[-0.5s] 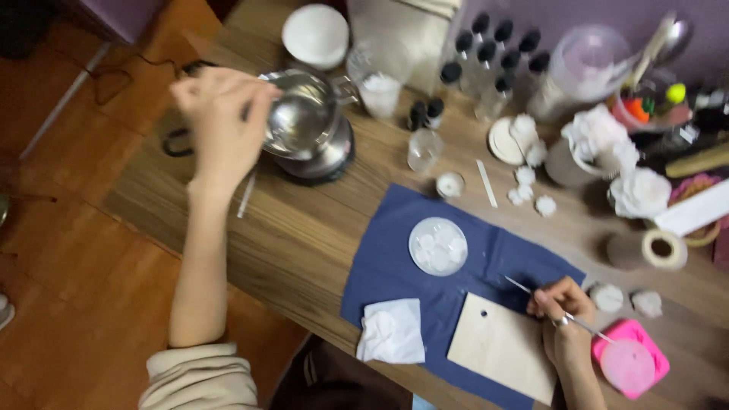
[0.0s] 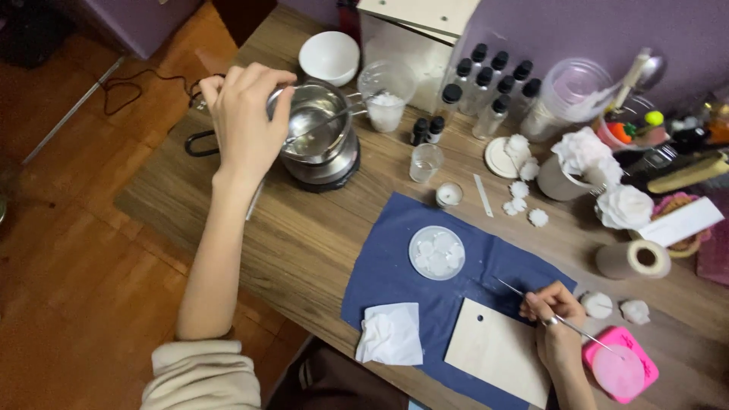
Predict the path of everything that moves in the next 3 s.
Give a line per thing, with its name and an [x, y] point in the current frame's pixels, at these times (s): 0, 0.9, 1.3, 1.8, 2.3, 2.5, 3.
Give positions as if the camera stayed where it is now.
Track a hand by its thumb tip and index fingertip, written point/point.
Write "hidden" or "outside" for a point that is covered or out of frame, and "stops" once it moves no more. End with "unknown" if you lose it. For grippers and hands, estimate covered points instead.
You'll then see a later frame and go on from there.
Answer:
thin metal sculpting tool: [556, 315] [528, 318] [529, 311] [552, 317] [563, 316] [563, 317] [540, 317]
left hand: [297, 85]/[297, 89] [476, 259]/[482, 253] [475, 259]/[483, 256] [479, 252]/[481, 258] [300, 107]/[289, 112] [294, 102]/[289, 100] [460, 259]/[470, 253]
right hand: [530, 295]/[540, 304] [506, 292]/[503, 288] [510, 288]/[505, 286] [544, 307]/[535, 302] [552, 302]/[547, 301] [551, 301]/[547, 301] [518, 296]/[515, 291]

